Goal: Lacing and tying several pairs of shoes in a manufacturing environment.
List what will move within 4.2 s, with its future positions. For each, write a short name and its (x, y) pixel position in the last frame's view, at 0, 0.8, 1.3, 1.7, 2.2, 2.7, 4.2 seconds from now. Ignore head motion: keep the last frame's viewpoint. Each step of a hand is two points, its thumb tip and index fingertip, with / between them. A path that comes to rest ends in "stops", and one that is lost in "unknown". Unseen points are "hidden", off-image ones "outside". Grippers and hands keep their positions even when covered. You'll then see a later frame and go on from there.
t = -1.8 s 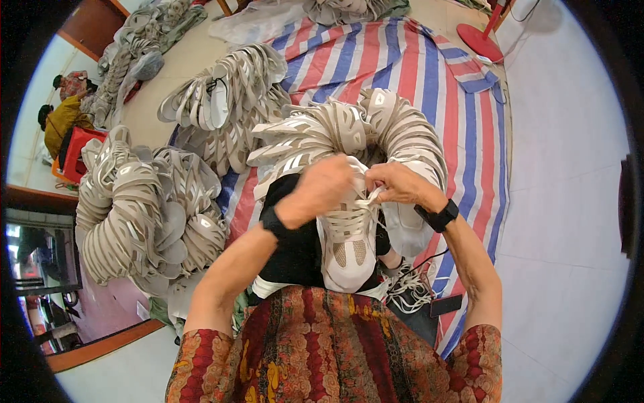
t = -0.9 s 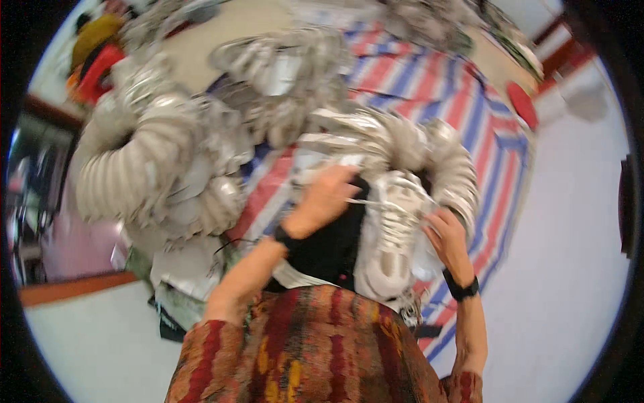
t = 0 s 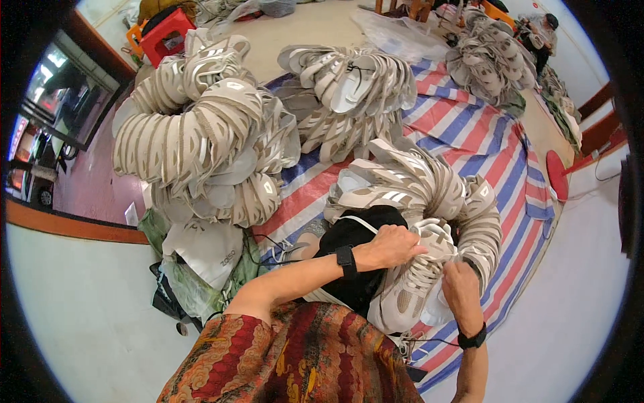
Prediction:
left hand: (424, 250)/(407, 245) (408, 224)/(394, 230) (411, 250)/(402, 244) (279, 161)/(277, 156) (380, 160)/(378, 150) (411, 239)/(384, 245) (302, 203)/(298, 211)
right hand: (445, 280)/(446, 275) (440, 273)/(445, 270) (442, 266)/(448, 263) (442, 270)/(443, 270) (440, 270)/(439, 274) (441, 269)/(438, 278) (508, 292)/(507, 292)

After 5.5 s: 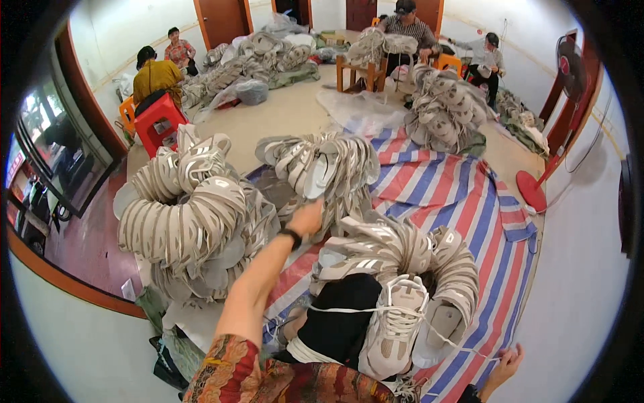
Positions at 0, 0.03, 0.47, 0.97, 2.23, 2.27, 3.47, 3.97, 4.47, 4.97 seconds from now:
left hand: (317, 223)/(320, 211) (317, 210)/(319, 199) (326, 196)/(318, 177) (395, 285)/(385, 281) (390, 300)/(382, 309) (389, 300)/(381, 308) (264, 312)/(264, 310) (216, 260)/(200, 237) (249, 294)/(242, 280) (325, 302)/(322, 289)
right hand: (511, 353)/(517, 347) (511, 351)/(518, 344) (494, 341)/(493, 339) (445, 338)/(448, 332) (417, 307)/(416, 304) (417, 308)/(417, 305) (526, 346)/(527, 344) (515, 352)/(515, 351) stops

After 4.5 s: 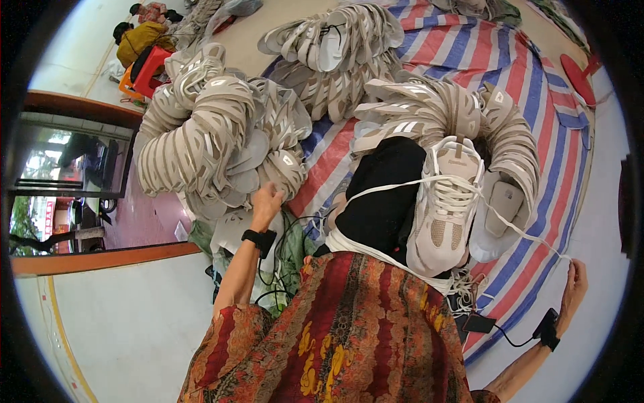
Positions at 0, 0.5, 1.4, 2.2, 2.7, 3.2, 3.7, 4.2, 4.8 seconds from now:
white shoelace: (453, 191) (447, 195) (447, 198) (447, 210) (446, 193) (448, 194) (452, 200) (445, 200) (446, 193)
left hand: (281, 192)/(272, 178) (361, 182)/(355, 166) (429, 174)/(418, 195) (291, 213)/(292, 213) (309, 155)/(310, 150) (444, 145)/(447, 147) (475, 171)/(469, 178) (471, 169)/(471, 179) (426, 135)/(428, 134)
right hand: (573, 264)/(573, 262) (570, 266)/(570, 263) (570, 262)/(575, 254) (571, 279)/(574, 274) (539, 247)/(541, 238) (485, 192)/(480, 191) (478, 194)/(477, 196) (475, 187)/(474, 194) (488, 174)/(490, 169)

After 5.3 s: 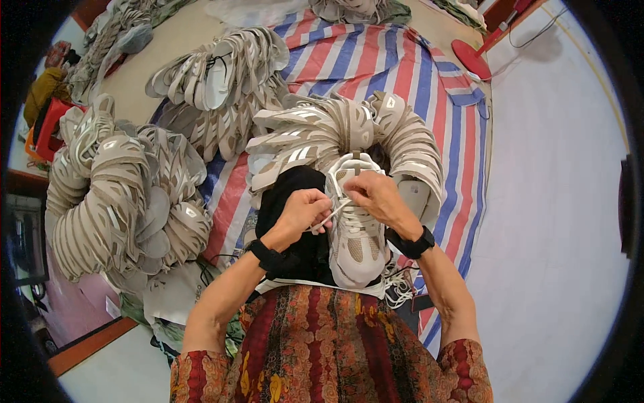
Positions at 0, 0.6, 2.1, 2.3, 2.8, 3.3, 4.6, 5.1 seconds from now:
left hand: (330, 201)/(330, 206) (331, 199)/(330, 207) (333, 193)/(328, 192) (332, 193)/(329, 189) (339, 198)/(326, 195) (320, 176)/(317, 173) (372, 191)/(375, 185) (158, 181)/(156, 181)
right hand: (352, 193)/(352, 189) (353, 200)/(344, 190) (368, 186)/(366, 181) (366, 187)/(365, 179) (359, 189)/(364, 184) (382, 176)/(382, 171) (378, 201)/(375, 178) (368, 186)/(369, 178)

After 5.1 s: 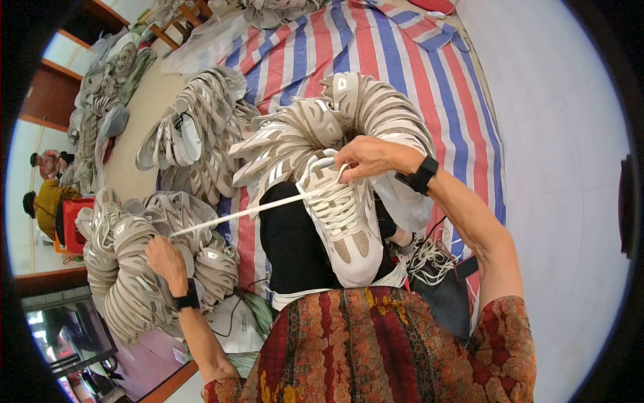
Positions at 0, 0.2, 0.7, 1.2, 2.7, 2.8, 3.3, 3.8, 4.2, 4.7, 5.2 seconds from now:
white shoelace: (334, 207) (335, 204) (337, 204) (337, 203) (335, 205) (336, 205) (340, 206) (350, 212) (346, 206) (340, 213) (338, 212)
left hand: (169, 243)/(168, 244) (234, 236)/(232, 231) (301, 187)/(295, 180) (312, 196)/(307, 191) (239, 180)/(241, 173) (264, 168)/(266, 159) (342, 165)/(344, 167) (354, 169)/(357, 173) (332, 155)/(337, 158) (308, 201)/(310, 204) (309, 200)/(311, 205)
right hand: (343, 182)/(345, 172) (349, 177)/(348, 170) (358, 171)/(361, 165) (361, 178)/(360, 167) (383, 181)/(380, 175) (376, 178)/(371, 177) (363, 178)/(362, 181) (367, 179)/(370, 183) (362, 168)/(364, 170) (321, 191)/(321, 186) (326, 194)/(319, 188)

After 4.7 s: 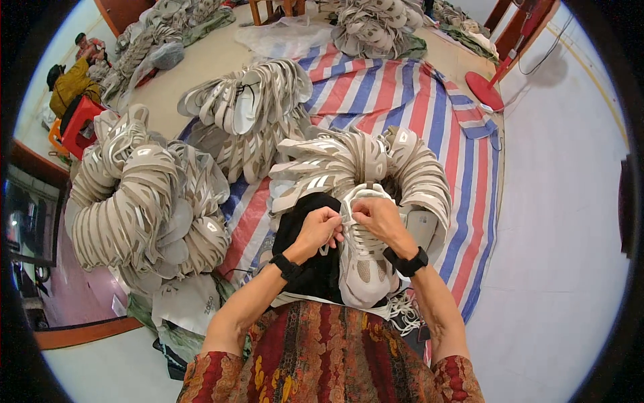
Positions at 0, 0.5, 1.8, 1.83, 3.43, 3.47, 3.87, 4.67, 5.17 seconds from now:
white shoelace: (363, 239) (363, 237) (371, 237) (370, 237) (366, 225) (367, 225) (363, 218) (379, 217) (366, 224)
left hand: (340, 217)/(339, 221) (342, 217)/(341, 222) (381, 211)/(382, 209) (381, 211)/(381, 210) (340, 225)/(340, 215) (341, 223)/(340, 214) (347, 220)/(344, 214) (365, 230)/(362, 223) (331, 260)/(329, 250)
right hand: (357, 213)/(357, 209) (360, 218)/(355, 211) (396, 217)/(394, 209) (395, 217)/(393, 209) (390, 224)/(389, 220) (390, 224)/(388, 218) (386, 219)/(386, 213) (400, 235)/(403, 228) (386, 208)/(391, 199)

